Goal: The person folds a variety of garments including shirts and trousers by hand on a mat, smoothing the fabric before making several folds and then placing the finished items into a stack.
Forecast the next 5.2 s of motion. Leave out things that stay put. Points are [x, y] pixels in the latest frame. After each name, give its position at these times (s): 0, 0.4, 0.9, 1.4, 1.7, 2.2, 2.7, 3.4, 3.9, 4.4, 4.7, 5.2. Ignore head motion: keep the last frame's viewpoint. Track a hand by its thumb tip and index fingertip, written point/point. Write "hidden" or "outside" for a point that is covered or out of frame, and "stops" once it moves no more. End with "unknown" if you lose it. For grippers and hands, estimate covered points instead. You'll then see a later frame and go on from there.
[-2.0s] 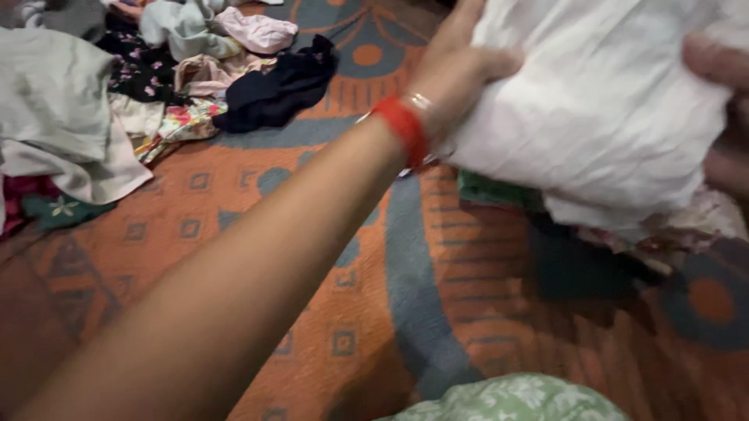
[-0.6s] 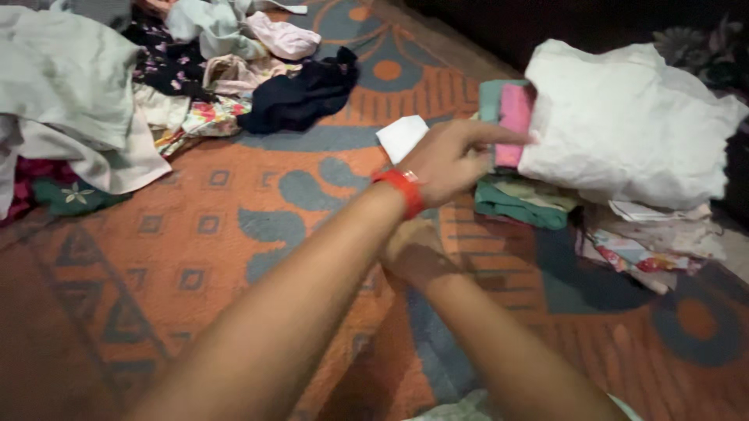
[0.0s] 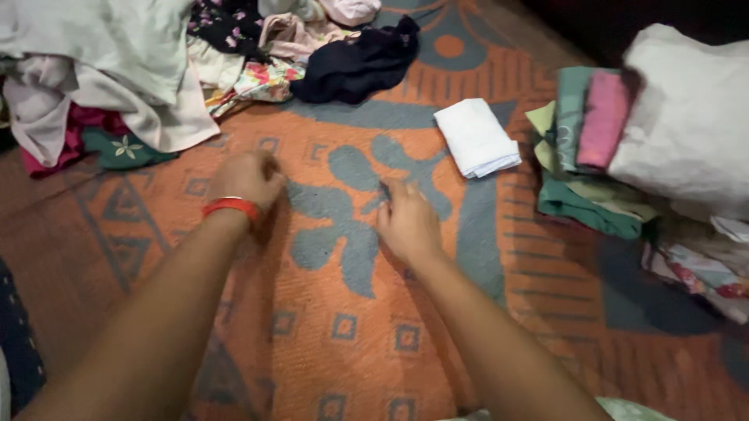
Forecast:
white trousers with black stripes: hidden hidden hidden hidden hidden hidden [8, 73] [8, 73] [11, 75] [189, 232] [200, 281] [320, 295]
crumpled off-white garment: [111, 35] [111, 35] [111, 35] [111, 35] [111, 35] [111, 35] [111, 35] [111, 35] [154, 81] [246, 147] [263, 174] [336, 203]
pale pink towel: [123, 105] [123, 105] [123, 105] [135, 101] [156, 101] [165, 117] [181, 127] [133, 171] stops
left hand: [280, 177]/[274, 169] [261, 202]/[232, 171] [201, 174]/[163, 154] [205, 162]/[182, 132] [242, 135]/[232, 144] [284, 173]/[283, 195] [300, 160]/[294, 169] [87, 109]/[53, 88] [58, 93]/[46, 89] [359, 178]/[347, 170] [358, 227]/[346, 223] [365, 297]/[344, 292]
right hand: [384, 202]/[386, 179] [385, 206]/[384, 186] [384, 209]/[386, 189] [383, 210]/[384, 191] [382, 211]/[384, 190] [382, 209]/[386, 189] [368, 196]/[362, 201] [370, 199]/[363, 198] [369, 199]/[363, 198] [396, 174]/[370, 193] [369, 217]/[366, 201] [444, 234]/[439, 214]

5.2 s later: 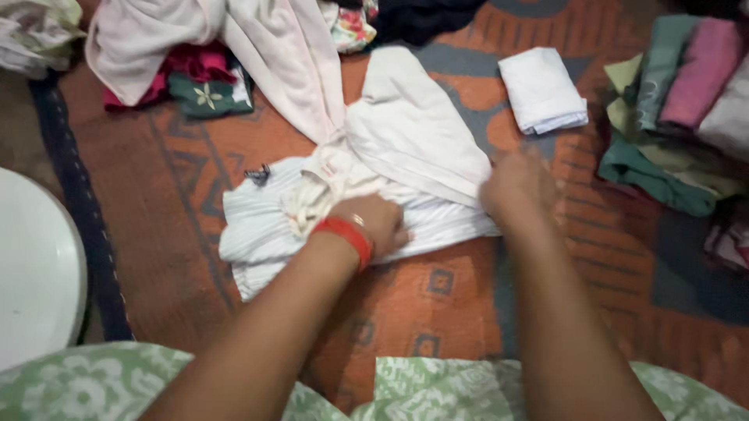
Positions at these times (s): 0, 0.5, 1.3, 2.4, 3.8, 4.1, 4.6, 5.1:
white trousers with black stripes: [374, 222] [392, 218] [420, 232] stops
crumpled off-white garment: [392, 140] [411, 123] [437, 149] [410, 173] [415, 148] [419, 151] [431, 128] [435, 124]
left hand: [414, 235]/[391, 229] [364, 163]/[388, 112] [367, 180]/[374, 120] [387, 172]/[374, 139] [415, 178]/[409, 143] [377, 183]/[380, 158] [369, 191]/[364, 165] [369, 143]/[376, 91]
right hand: [501, 181]/[496, 162] [416, 154]/[425, 125] [398, 175]/[410, 137] [440, 167]/[468, 116] [457, 131]/[450, 136] [460, 177]/[487, 145] [415, 199]/[429, 172] [416, 153]/[420, 141]

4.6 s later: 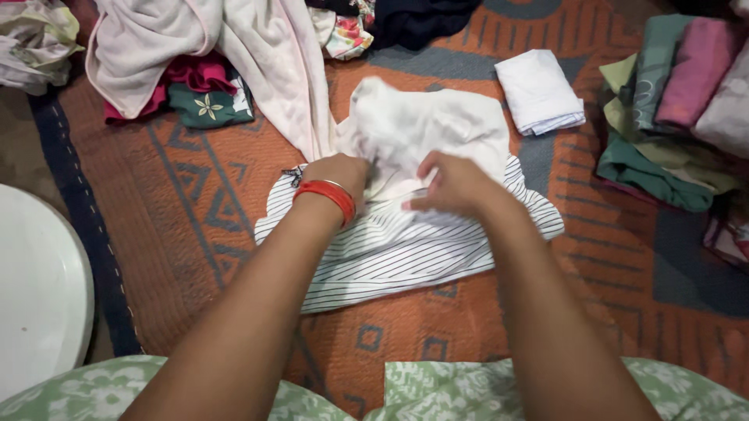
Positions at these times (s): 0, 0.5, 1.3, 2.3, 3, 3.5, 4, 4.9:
white trousers with black stripes: [410, 243] [410, 243] [410, 243] [410, 243] [415, 219] [422, 212] [428, 217] [431, 212]
crumpled off-white garment: [424, 138] [427, 134] [377, 111] [367, 110] [355, 106] [248, 160] [262, 165] [222, 171]
left hand: [363, 201]/[358, 175] [362, 154]/[367, 103] [355, 168]/[373, 110] [340, 169]/[340, 126] [283, 108]/[280, 115] [283, 110]/[244, 85] [225, 105]/[187, 83] [348, 154]/[326, 132]
right hand: [410, 209]/[423, 181] [410, 163]/[413, 151] [424, 184]/[473, 117] [420, 176]/[455, 135] [428, 157]/[435, 155] [431, 163]/[459, 127] [445, 159]/[458, 154] [483, 158]/[488, 131]

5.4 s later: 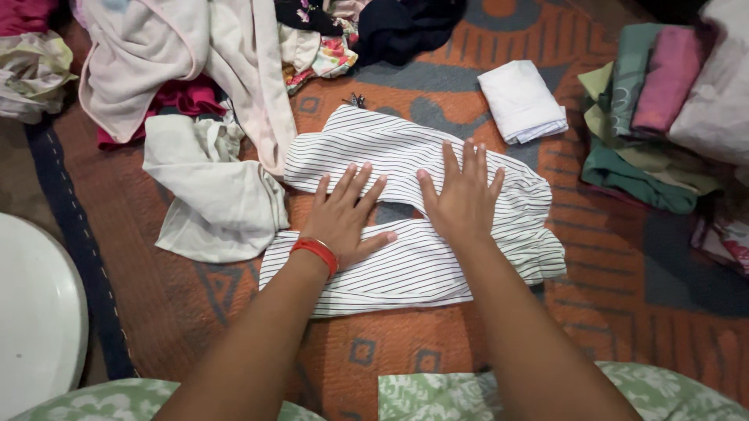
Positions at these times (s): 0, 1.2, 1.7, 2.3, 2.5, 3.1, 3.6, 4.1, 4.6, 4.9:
white trousers with black stripes: [415, 220] [415, 220] [415, 220] [417, 208] [415, 212] [422, 202] [458, 171] [467, 173] [465, 176] [459, 178]
left hand: [397, 237]/[382, 178] [396, 232]/[383, 174] [395, 227]/[385, 170] [396, 223]/[386, 164] [397, 215]/[388, 156] [401, 195]/[392, 132] [451, 189]/[439, 136] [456, 173]/[450, 126] [472, 179]/[457, 139] [493, 159]/[520, 130]
right hand: [420, 173]/[448, 146] [422, 172]/[450, 142] [423, 172]/[451, 141] [431, 168]/[454, 141] [431, 171]/[454, 145] [437, 166]/[456, 127] [495, 159]/[530, 128] [507, 160]/[549, 133] [519, 166]/[556, 130] [525, 187]/[554, 142]

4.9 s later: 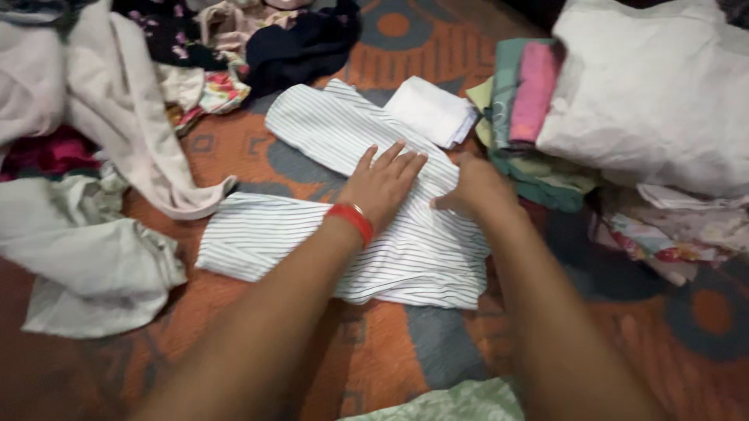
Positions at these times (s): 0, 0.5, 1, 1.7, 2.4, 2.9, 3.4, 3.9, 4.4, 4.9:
white trousers with black stripes: [369, 208] [395, 197] [370, 186] [353, 219] [361, 176] [389, 125] [374, 121] [380, 131] [388, 131] [396, 130]
left hand: [400, 184]/[422, 153] [366, 200]/[397, 119] [284, 118]/[304, 103] [297, 271]/[281, 249] [376, 213]/[384, 148] [366, 105]/[404, 75] [414, 129]/[403, 82] [390, 159]/[399, 126] [398, 177]/[399, 126] [420, 171]/[412, 149]
right hand: [435, 210]/[458, 161] [452, 201]/[451, 153] [449, 168]/[455, 141] [450, 223]/[454, 208] [403, 157]/[416, 162] [416, 128]/[414, 120] [409, 153]/[416, 125] [415, 154]/[421, 127] [459, 180]/[498, 131] [470, 109]/[445, 128]

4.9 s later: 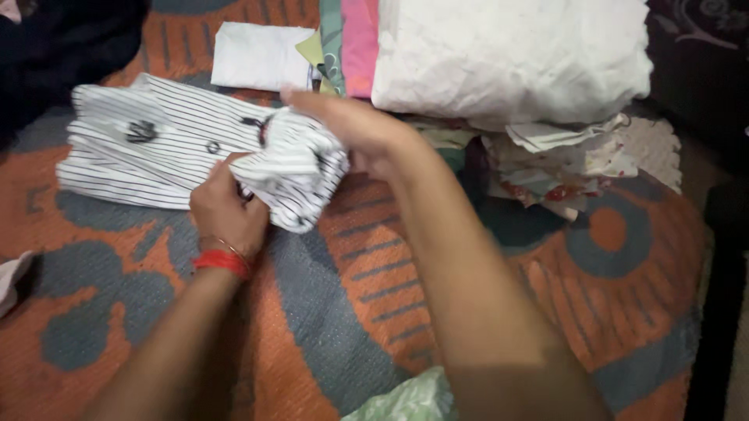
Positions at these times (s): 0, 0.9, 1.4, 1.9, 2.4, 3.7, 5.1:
white trousers with black stripes: [211, 152] [177, 163] [188, 166] [278, 173] [457, 169] [520, 34] [510, 26]
left hand: [276, 186]/[259, 163] [214, 192]/[153, 166] [193, 208]/[137, 217] [151, 140]/[210, 118] [357, 145]/[370, 152] outside [466, 45]/[501, 1]
right hand: [287, 105]/[276, 132] [240, 184]/[282, 108] [237, 157]/[242, 156] [364, 169]/[345, 161] [588, 144]/[556, 154] [589, 62]/[632, 28] [493, 91]/[493, 33]

